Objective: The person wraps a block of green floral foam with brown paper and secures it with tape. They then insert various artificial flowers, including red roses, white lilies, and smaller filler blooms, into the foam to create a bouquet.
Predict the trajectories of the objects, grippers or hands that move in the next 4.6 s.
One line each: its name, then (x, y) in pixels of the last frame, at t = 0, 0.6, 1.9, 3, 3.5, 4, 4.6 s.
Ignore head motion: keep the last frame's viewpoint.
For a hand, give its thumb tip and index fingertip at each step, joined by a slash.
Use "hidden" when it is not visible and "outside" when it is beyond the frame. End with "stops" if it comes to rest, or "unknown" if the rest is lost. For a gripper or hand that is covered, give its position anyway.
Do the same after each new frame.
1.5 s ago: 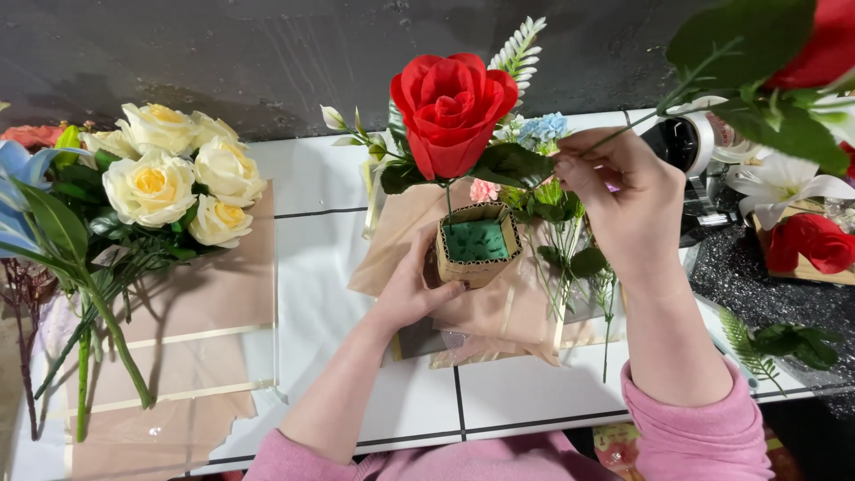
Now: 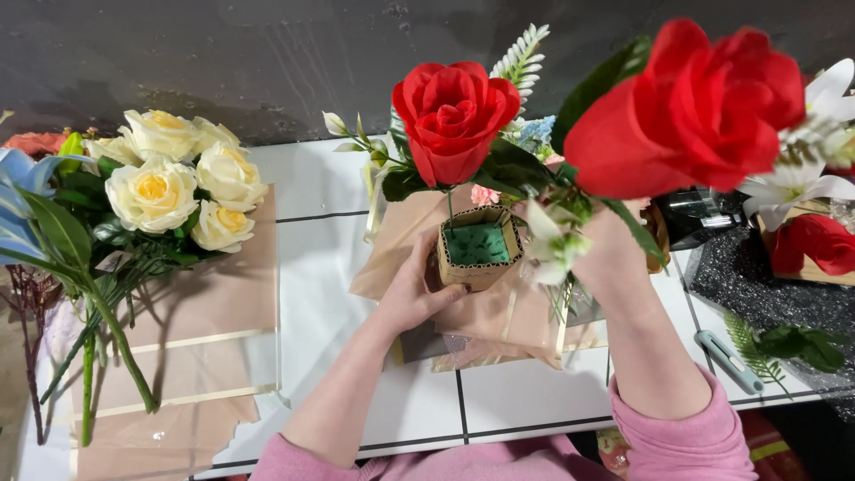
cardboard-wrapped green foam block: (478, 249) (478, 250) (477, 248) (461, 254) stops
open red rose stem: (453, 126) (454, 130) (456, 123) (474, 114) (474, 110) (472, 102) (468, 131)
half-open red rose stem: (675, 123) (639, 46) (587, 58) (606, 84) (614, 85) stops
right hand: (511, 194)/(533, 203) (540, 184)/(535, 193) (501, 191)/(504, 197) (450, 196)/(453, 195) (448, 195)/(453, 193) (454, 186)/(457, 185) (467, 207)/(461, 199)

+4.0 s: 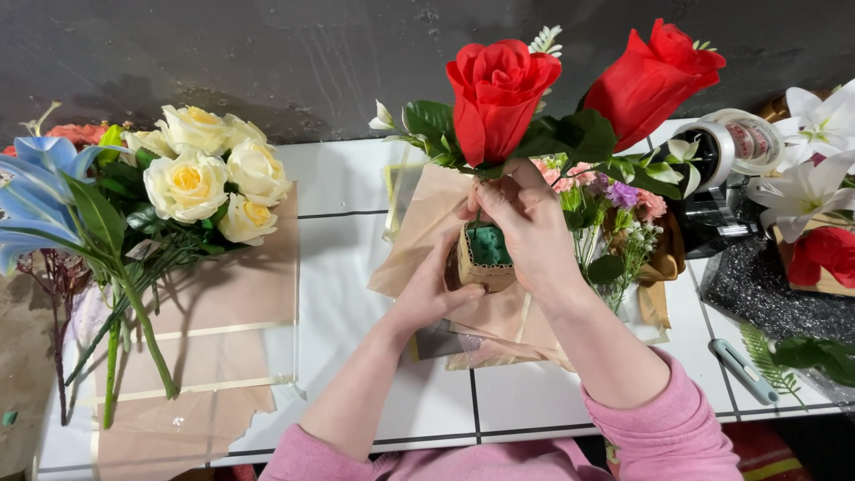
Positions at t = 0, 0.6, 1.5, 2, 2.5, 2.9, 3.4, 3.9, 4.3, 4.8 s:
open red rose stem: (498, 106) (493, 134) (472, 127) (454, 122) (445, 124) (439, 123) (435, 123) (436, 123) (441, 122) (445, 122)
half-open red rose stem: (645, 90) (644, 88) (648, 89) (622, 89) (605, 89) (610, 90) (604, 89) (608, 92) stops
white baby's breath sprig: (637, 246) (637, 246) (637, 246) (637, 246) (637, 246) (637, 246) (637, 246) (637, 246) (639, 251) (746, 217)
purple carnation stem: (620, 194) (620, 194) (620, 194) (620, 194) (620, 194) (620, 194) (629, 196) (671, 157) (622, 167) (622, 167)
right hand: (481, 185)/(483, 183) (492, 205)/(487, 198) (487, 204)/(487, 189) (591, 296)/(610, 294) (671, 264)/(666, 252) (653, 270)/(650, 265) (588, 238)/(594, 237) (659, 221)/(655, 218) (626, 304)/(632, 311) (733, 280)/(733, 280)

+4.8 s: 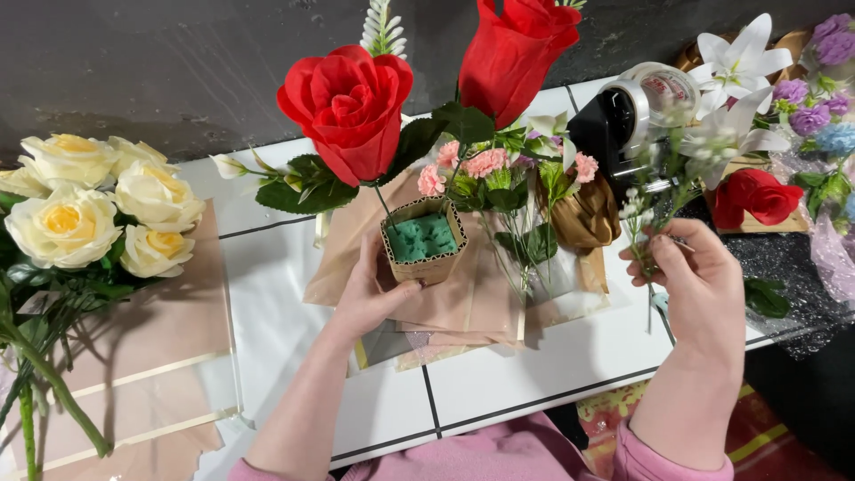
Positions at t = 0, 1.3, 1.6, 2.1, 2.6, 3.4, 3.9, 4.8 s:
open red rose stem: (347, 115) (388, 111) (380, 112) (390, 107) (392, 108) (378, 115) (378, 110) (358, 101)
half-open red rose stem: (516, 59) (531, 58) (535, 73) (574, 96) (582, 137) (579, 111) (585, 102) (583, 91)
white baby's breath sprig: (661, 174) (460, 31) (459, 39) (474, 48) (475, 104) (496, 101) (470, 112) (433, 126)
right hand: (658, 238)/(657, 238) (420, 150)/(418, 138) (414, 166)/(405, 148) (417, 167)/(407, 161) (366, 204)/(391, 192) (434, 174)/(427, 142) (434, 193)/(428, 147) (410, 185)/(410, 177)

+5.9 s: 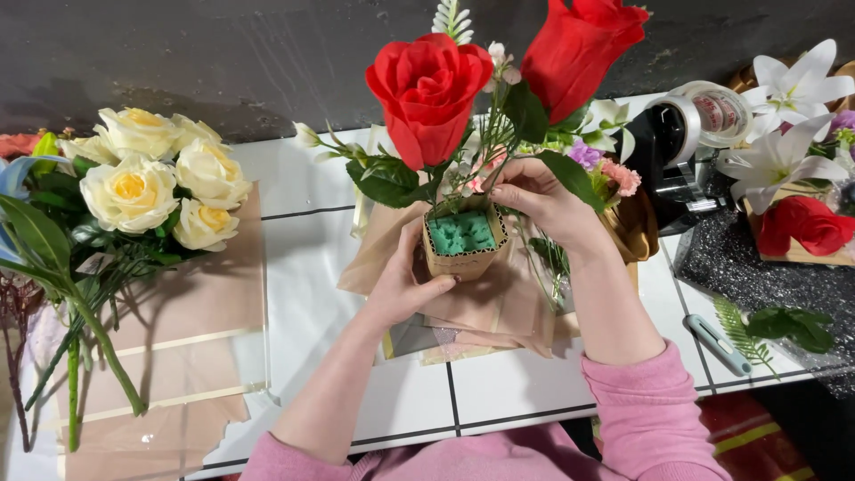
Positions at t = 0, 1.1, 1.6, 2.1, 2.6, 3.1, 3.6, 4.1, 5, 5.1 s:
cardboard-wrapped green foam block: (464, 240) (457, 235) (459, 235) (461, 237) (466, 236) (459, 224) (466, 147) stops
open red rose stem: (427, 102) (399, 102) (400, 104) (403, 105) (422, 93) (377, 86) (455, 3) (434, 28) stops
half-open red rose stem: (577, 56) (601, 57) (604, 58) (602, 62) (615, 66) (542, 59) outside (593, 33) stops
white baby's breath sprig: (489, 114) (471, 114) (472, 114) (472, 115) (482, 108) (444, 101) (490, 26) (466, 43) stops
purple carnation stem: hidden (625, 145) (614, 143) (691, 113) (642, 124) (594, 135) stops
light blue flower stem: hidden hidden hidden (779, 33) (640, 76) (652, 70) (649, 79) (661, 89) (647, 107) (649, 107)
left hand: (456, 279)/(435, 217) (460, 276)/(434, 226) (458, 277)/(434, 226) (460, 278)/(436, 222) (463, 279)/(438, 212) (470, 268)/(420, 204) (463, 186)/(435, 113) (517, 250)/(529, 241) (527, 252)/(541, 260) (528, 252)/(538, 262)
right hand: (488, 190)/(491, 186) (632, 169)/(620, 170) (607, 179)/(609, 184) (665, 161)/(659, 157) (622, 192)/(606, 190) (586, 212)/(574, 210) (572, 210)/(560, 208) (559, 200)/(545, 197) (545, 202)/(530, 198) (547, 200)/(533, 194)

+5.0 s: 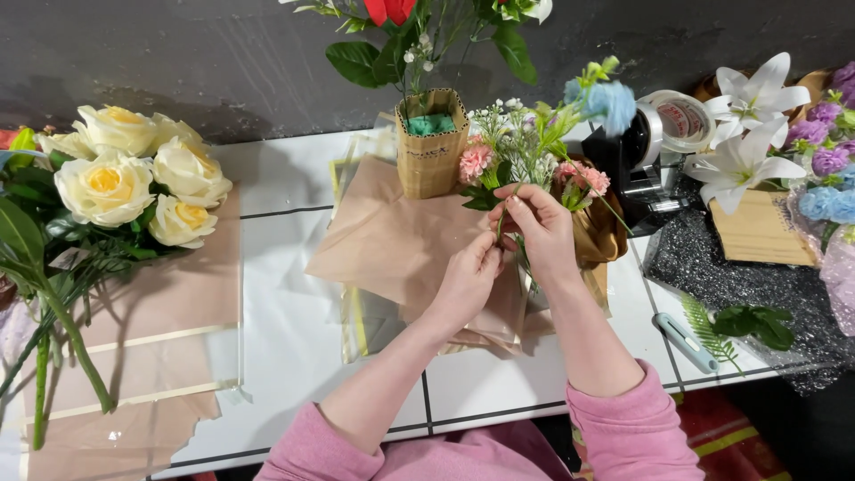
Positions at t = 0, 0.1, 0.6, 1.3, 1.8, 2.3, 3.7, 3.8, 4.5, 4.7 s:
light blue flower stem: (598, 107) (601, 107) (590, 118) (629, 128) (604, 137) (621, 124) (613, 137) (631, 110) (591, 24) (592, 21)
left hand: (495, 249)/(509, 257) (495, 249)/(505, 259) (509, 269)/(513, 272) (499, 256)/(518, 258) (476, 246)/(489, 247) (495, 253)/(508, 262) (480, 243)/(492, 254) (471, 237)/(483, 249) (402, 259)/(424, 273) (447, 241)/(464, 249)
right hand: (510, 200)/(497, 196) (511, 198)/(499, 192) (545, 185)/(529, 176) (566, 176)/(553, 170) (481, 221)/(473, 208) (545, 182)/(533, 161) (596, 169)/(573, 165) (586, 169)/(561, 164) (561, 171)/(554, 164) (556, 176)/(530, 179)

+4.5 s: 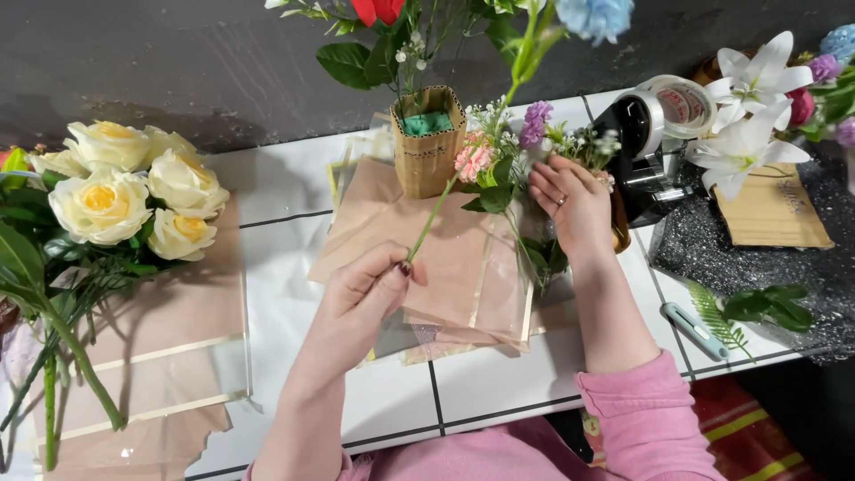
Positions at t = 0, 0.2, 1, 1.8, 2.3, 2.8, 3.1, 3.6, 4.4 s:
cardboard-wrapped green foam block: (429, 142) (429, 142) (429, 142) (429, 142) (429, 142) (443, 193) (463, 241) stops
open red rose stem: (379, 24) (379, 24) (379, 24) (379, 24) (379, 24) (399, 28) (435, 100) (437, 126) (437, 125)
half-open red rose stem: (505, 16) (505, 16) (505, 16) (505, 16) (505, 16) outside (581, 79) (548, 77) (558, 62)
white baby's breath sprig: (419, 43) (419, 43) (419, 43) (419, 43) (419, 43) (459, 44) (510, 111) (514, 129) (512, 124)
light blue flower stem: (585, 19) (585, 14) (649, 88) (670, 145) (708, 114) (774, 155) (727, 174) (673, 123) (606, 190)
left hand: (404, 266)/(426, 279) (448, 245)/(465, 251) (490, 264)/(499, 263) (480, 262)/(485, 260) (415, 178)/(380, 145) (440, 226)/(415, 164) (457, 274)/(438, 218) (453, 279)/(433, 222) (454, 279)/(430, 222)
right hand: (560, 166)/(553, 159) (555, 172)/(529, 176) (528, 212)/(528, 202) (532, 205)/(530, 196) (552, 197)/(558, 194) (605, 205)/(610, 202) (545, 223)/(550, 223) (524, 229)/(537, 228) (513, 231)/(518, 232)

